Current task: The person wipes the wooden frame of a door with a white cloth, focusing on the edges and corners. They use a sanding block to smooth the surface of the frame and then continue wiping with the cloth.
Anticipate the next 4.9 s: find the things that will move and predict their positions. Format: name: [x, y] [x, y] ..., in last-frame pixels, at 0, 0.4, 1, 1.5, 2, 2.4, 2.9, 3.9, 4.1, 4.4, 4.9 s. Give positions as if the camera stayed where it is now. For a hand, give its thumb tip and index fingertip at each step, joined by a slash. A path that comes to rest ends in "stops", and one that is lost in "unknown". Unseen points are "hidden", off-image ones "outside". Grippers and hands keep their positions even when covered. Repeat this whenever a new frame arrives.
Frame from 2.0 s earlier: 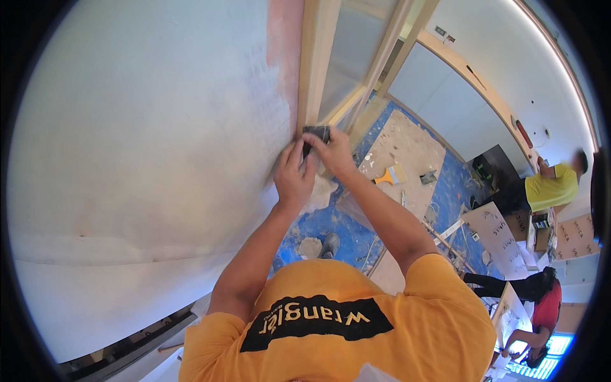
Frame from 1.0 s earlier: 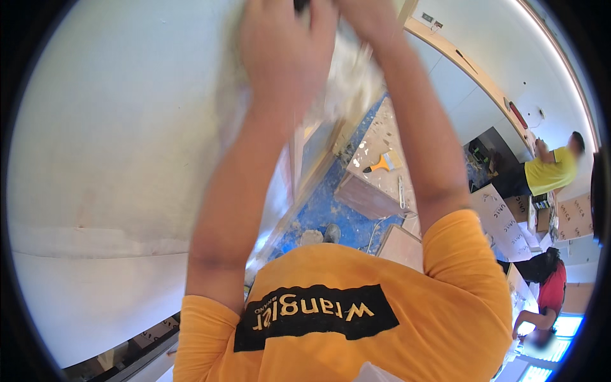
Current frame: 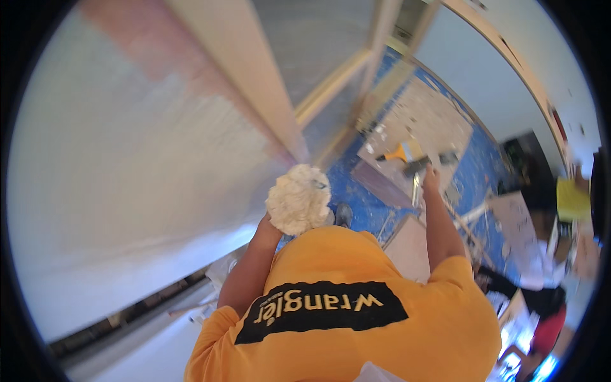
white cloth: [299, 199] [73, 120] [269, 87] [248, 30] [306, 197] [273, 213] [250, 220] [259, 227] [256, 243] [254, 240] [311, 201]
left hand: [302, 203]/[300, 176] [173, 111]/[188, 65] [286, 102]/[259, 79] [274, 50]/[244, 19] [299, 188]/[291, 175] [265, 206]/[258, 190] [243, 218]/[239, 202] [253, 226]/[249, 212] [250, 241]/[243, 227] [247, 239]/[243, 227] [290, 182]/[279, 164]
right hand: [424, 162]/[426, 167] [393, 169]/[392, 171] [415, 193]/[415, 201] [377, 158]/[377, 164] [244, 89]/[264, 76] unknown

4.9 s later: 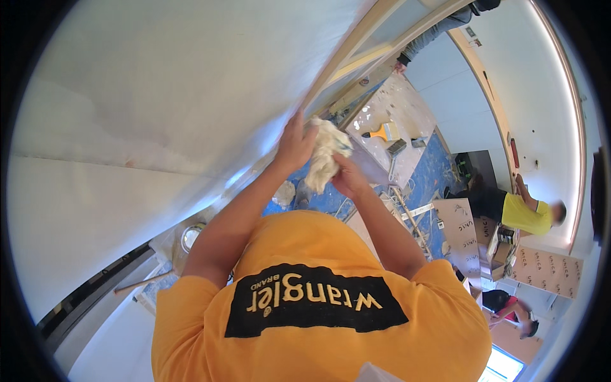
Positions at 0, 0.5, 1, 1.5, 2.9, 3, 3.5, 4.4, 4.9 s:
white cloth: [326, 153] [374, 193] [371, 167] [438, 57] hidden hidden outside [351, 32] [312, 106]
left hand: [312, 128]/[300, 110] [341, 115]/[309, 108] [378, 106]/[339, 78] [437, 143]/[447, 68] [230, 175]/[234, 149] [227, 169]/[230, 145] [246, 154]/[253, 134] [255, 157]/[264, 139] [254, 162]/[262, 146]
right hand: [333, 152]/[322, 148] [385, 192]/[379, 190] [382, 166]/[377, 164] [411, 73]/[428, 54] unknown

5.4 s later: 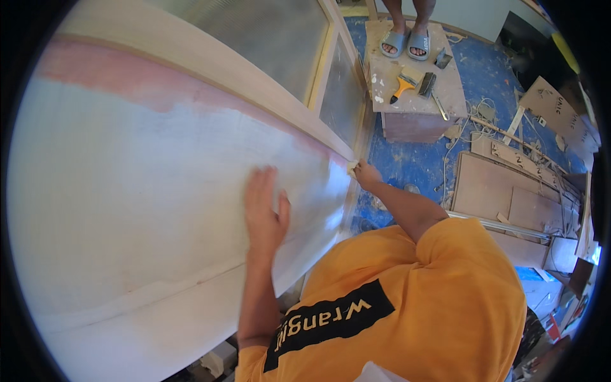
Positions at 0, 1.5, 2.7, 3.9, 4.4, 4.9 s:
white cloth: [353, 169] [469, 218] [435, 239] [382, 138] [337, 141] [334, 144]
left hand: [280, 194]/[274, 171] [301, 130]/[300, 129] [316, 135]/[314, 133] [342, 149]/[340, 147] [380, 192]/[378, 189] [385, 189]/[382, 186]
right hand: [355, 167]/[360, 165] [475, 201]/[476, 207] [448, 232]/[446, 231] [387, 135]/[385, 130] [336, 147]/[339, 141] [334, 144]/[335, 142]

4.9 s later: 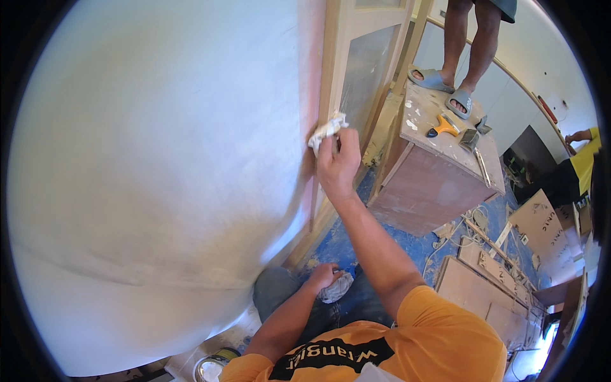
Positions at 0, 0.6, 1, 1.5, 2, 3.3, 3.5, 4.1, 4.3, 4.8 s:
white cloth: [327, 132] [335, 35] [328, 92] [329, 65] [329, 99] [330, 103] [330, 109] [333, 90] [327, 127] [327, 123]
left hand: [342, 275]/[338, 270] [342, 268]/[336, 262] [343, 267]/[338, 259] [342, 268]/[337, 260] [343, 267]/[337, 258] stops
right hand: [327, 131]/[331, 127] [336, 44]/[341, 46] [334, 96]/[338, 97] [337, 69]/[339, 71] [331, 108]/[334, 107] [336, 114]/[338, 113] [333, 113]/[337, 111] [337, 96]/[338, 95] [331, 124]/[333, 124] [333, 122]/[335, 122]

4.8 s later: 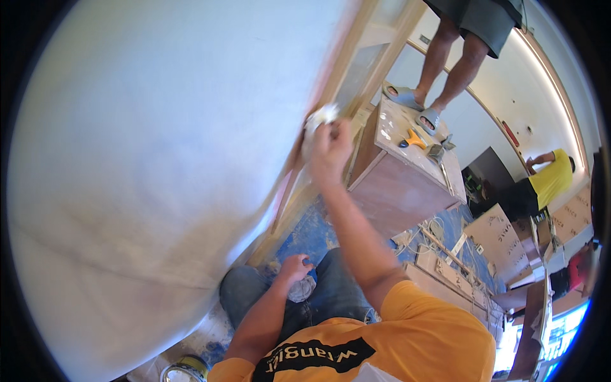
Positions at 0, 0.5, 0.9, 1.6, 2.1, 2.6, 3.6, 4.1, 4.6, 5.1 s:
white cloth: [320, 121] [327, 113] outside [372, 17] [298, 186] [314, 152] [298, 245] [324, 250] [350, 255] [349, 250]
left hand: [312, 266]/[307, 258] [309, 262]/[309, 255] [305, 262]/[309, 255] [303, 264]/[308, 259] [307, 261]/[310, 254] [307, 263]/[311, 257] [339, 174]/[332, 131] [350, 167]/[312, 148] [300, 212]/[275, 208] [334, 175]/[295, 170]
right hand: [326, 121]/[327, 121] [331, 116]/[333, 110] outside outside/[390, 1] [302, 186]/[304, 181] [315, 155]/[319, 143] [303, 234]/[304, 236] [316, 241]/[308, 242] [364, 237]/[347, 234] [363, 231]/[343, 230]

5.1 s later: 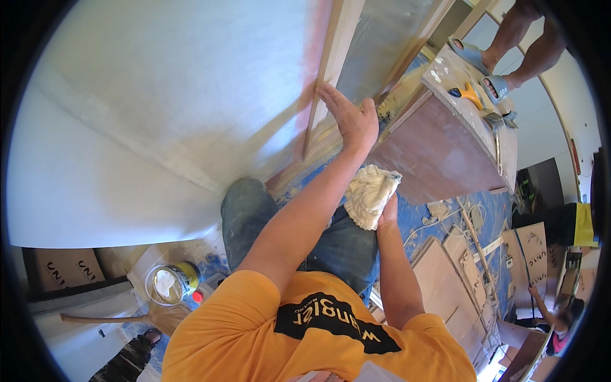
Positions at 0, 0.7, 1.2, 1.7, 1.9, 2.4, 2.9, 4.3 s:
white cloth: [370, 195] [370, 195] [372, 196] [369, 187] [357, 145] [329, 81] [322, 111] [312, 132]
left hand: [364, 101]/[322, 87] [343, 123]/[312, 114] [328, 138]/[306, 135] [356, 98]/[323, 97] [387, 80]/[354, 59] [296, 168]/[292, 151] [309, 182]/[305, 161] [308, 183]/[307, 164]
right hand: [391, 179]/[370, 171] [390, 179]/[373, 171] [394, 180]/[374, 171] [383, 171]/[368, 162] [375, 149]/[370, 143] [326, 87]/[335, 84] [324, 105]/[330, 103] [320, 116]/[326, 113]

